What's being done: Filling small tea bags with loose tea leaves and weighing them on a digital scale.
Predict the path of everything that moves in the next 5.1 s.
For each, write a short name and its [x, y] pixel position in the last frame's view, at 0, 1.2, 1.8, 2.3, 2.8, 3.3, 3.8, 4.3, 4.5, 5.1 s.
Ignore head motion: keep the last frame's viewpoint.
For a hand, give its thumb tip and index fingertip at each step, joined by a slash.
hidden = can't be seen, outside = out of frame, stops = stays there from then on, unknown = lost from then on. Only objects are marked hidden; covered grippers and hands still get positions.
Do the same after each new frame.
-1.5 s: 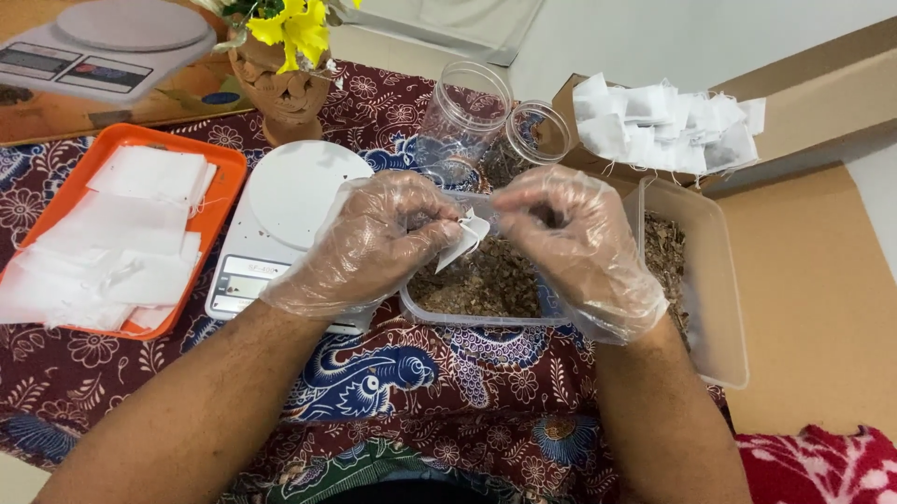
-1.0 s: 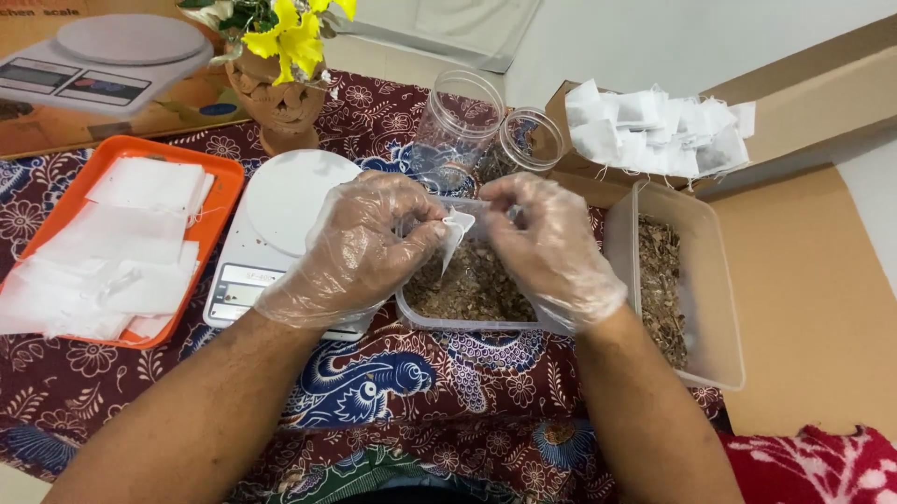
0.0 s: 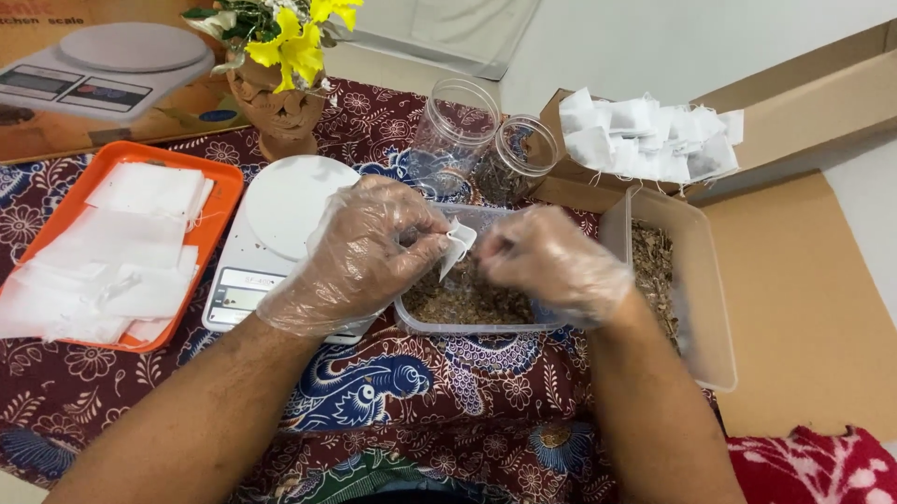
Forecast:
left hand: [443, 224]/[446, 225] [450, 220]/[446, 218] [440, 231]/[442, 227] [441, 226]/[445, 231] [443, 234]/[446, 239] [443, 230]/[447, 234] [431, 230]/[435, 234] [433, 223]/[435, 217] [433, 205]/[431, 218] [445, 228]/[441, 238]
right hand: [488, 276]/[479, 278] [415, 297]/[431, 268] [426, 294]/[441, 273] [482, 243]/[479, 242] [458, 235]/[453, 233] [466, 237]/[460, 238] [402, 317]/[439, 307] [458, 301]/[471, 300] [475, 269]/[472, 271] [457, 227]/[460, 229]

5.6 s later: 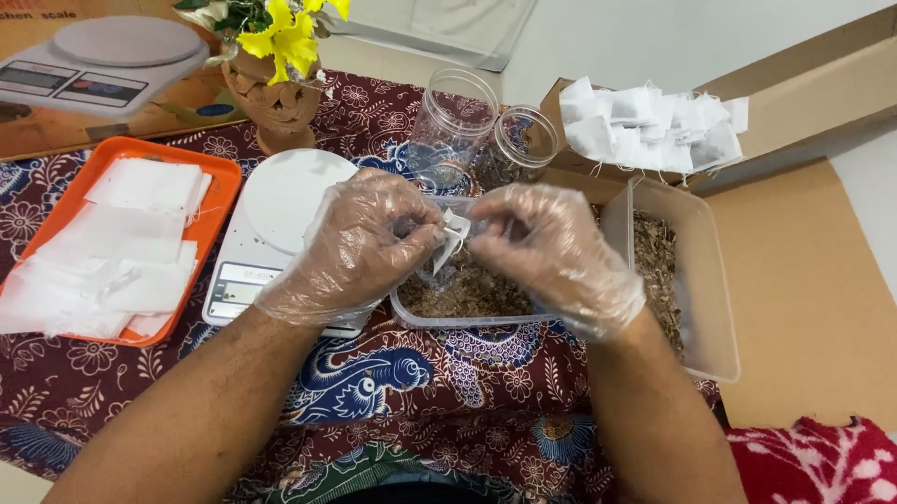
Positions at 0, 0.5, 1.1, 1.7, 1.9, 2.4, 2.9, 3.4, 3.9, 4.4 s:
white drawstring tea bag: [448, 241] [448, 242] [454, 253] [453, 252] [449, 235] [380, 222] [309, 208] stops
white drawstring tea bag: hidden hidden hidden hidden hidden hidden hidden hidden [147, 216] [351, 211]
left hand: [437, 218]/[435, 225] [432, 222]/[436, 225] [440, 214]/[447, 219] [466, 227]/[457, 231] [432, 208]/[427, 220] [333, 191]/[312, 211] [274, 169]/[257, 174] [181, 253]/[113, 209] [134, 193]/[127, 187] [327, 197]/[316, 233]
right hand: [465, 243]/[461, 224] [469, 243]/[448, 235] [453, 233]/[452, 217] [436, 238]/[438, 235] [459, 235]/[458, 225] [460, 269]/[465, 258] [430, 341]/[453, 343] [427, 338]/[447, 351] [429, 338]/[444, 347] [450, 276]/[440, 251]

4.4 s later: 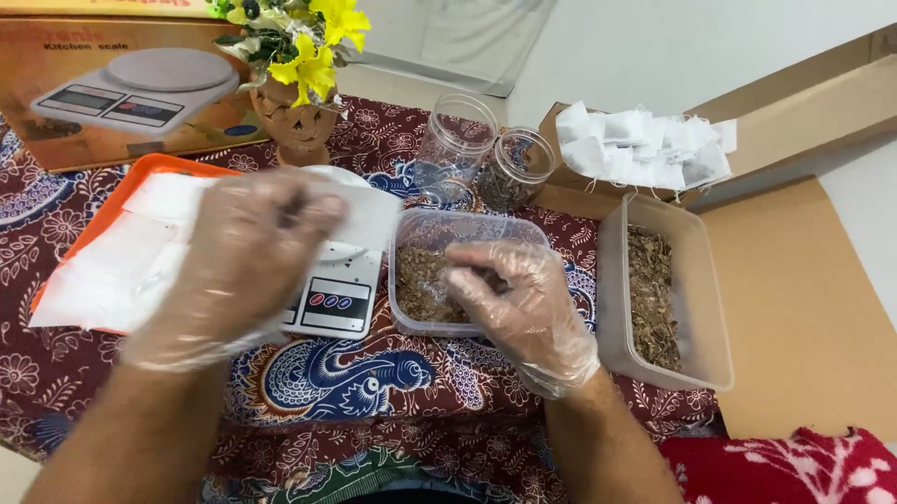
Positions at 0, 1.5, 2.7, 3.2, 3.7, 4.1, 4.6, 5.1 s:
white drawstring tea bag: [362, 217] [455, 209] [449, 216] [448, 220] stops
left hand: [341, 204]/[330, 236] [461, 226]/[462, 241] [455, 240]/[452, 260] [461, 237]/[453, 261] [454, 228]/[446, 268] [443, 238]/[436, 271] [445, 244]/[448, 266] [443, 245]/[450, 265]
right hand: [448, 273]/[440, 253] [466, 248]/[459, 230] [455, 252]/[458, 246] [451, 257]/[455, 254] [458, 249]/[460, 251] [451, 250]/[454, 255] stops

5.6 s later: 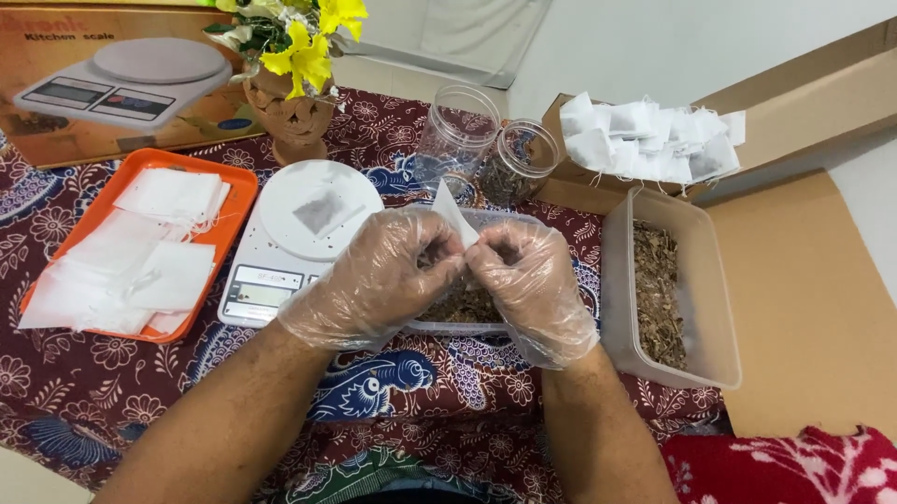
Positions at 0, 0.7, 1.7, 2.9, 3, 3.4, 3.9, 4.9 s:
white drawstring tea bag: [453, 216] [449, 215] [452, 209] [460, 232] [462, 238] [465, 243] [466, 256] [468, 270]
left hand: [454, 248]/[456, 263] [449, 248]/[449, 264] [448, 248]/[456, 254] [450, 225]/[459, 230] [453, 221]/[453, 230] [464, 229]/[457, 223] [472, 243]/[465, 218] [479, 251]/[478, 242]
right hand: [458, 248]/[462, 254] [460, 248]/[462, 250] [455, 249]/[454, 251] [460, 248]/[456, 247] [473, 246]/[462, 242] [476, 247]/[473, 245] [477, 251]/[465, 263] [457, 259]/[464, 270]

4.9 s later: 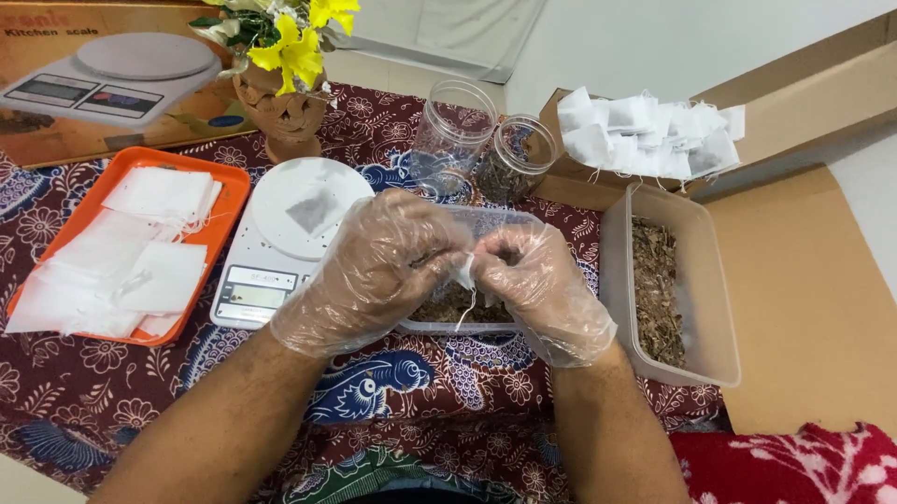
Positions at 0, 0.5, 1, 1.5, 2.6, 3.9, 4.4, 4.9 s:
white drawstring tea bag: [464, 270] [463, 240] [457, 249] [459, 268] [460, 269] [479, 259] [472, 262] [469, 243]
left hand: [474, 251]/[473, 241] [466, 250]/[465, 269] [472, 244]/[470, 264] [472, 244]/[469, 264] [468, 251]/[465, 248] [478, 258]/[485, 242] [476, 251]/[472, 232] [455, 236]/[459, 239]
right hand: [453, 258]/[460, 270] [458, 251]/[462, 262] [464, 251]/[460, 256] [473, 251]/[463, 234] [455, 280]/[447, 277] [473, 261]/[459, 259] [485, 261]/[457, 259] [494, 272]/[488, 262]

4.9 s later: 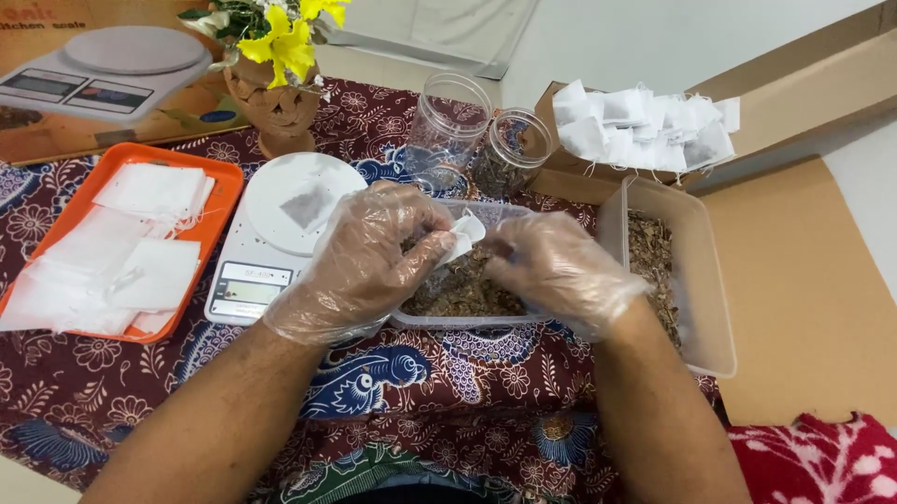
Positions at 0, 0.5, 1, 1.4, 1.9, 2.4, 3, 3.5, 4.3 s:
white drawstring tea bag: [462, 235] [462, 238] [461, 242] [459, 248] [452, 251] [456, 239] [453, 240] [449, 249] [455, 238]
left hand: [449, 228]/[453, 232] [448, 237]/[449, 229] [444, 232]/[459, 232] [447, 235]/[447, 235] [446, 222]/[440, 222] [448, 221]/[442, 217] [442, 232]/[442, 233] [441, 231]/[444, 236] [447, 230]/[444, 229]
right hand: [488, 264]/[482, 254] [476, 277]/[491, 275] [480, 286]/[488, 282] [486, 224]/[490, 214] [461, 220]/[468, 202] [448, 282]/[463, 265] [472, 240]/[475, 234] [444, 218]/[457, 208] [447, 293]/[466, 281]

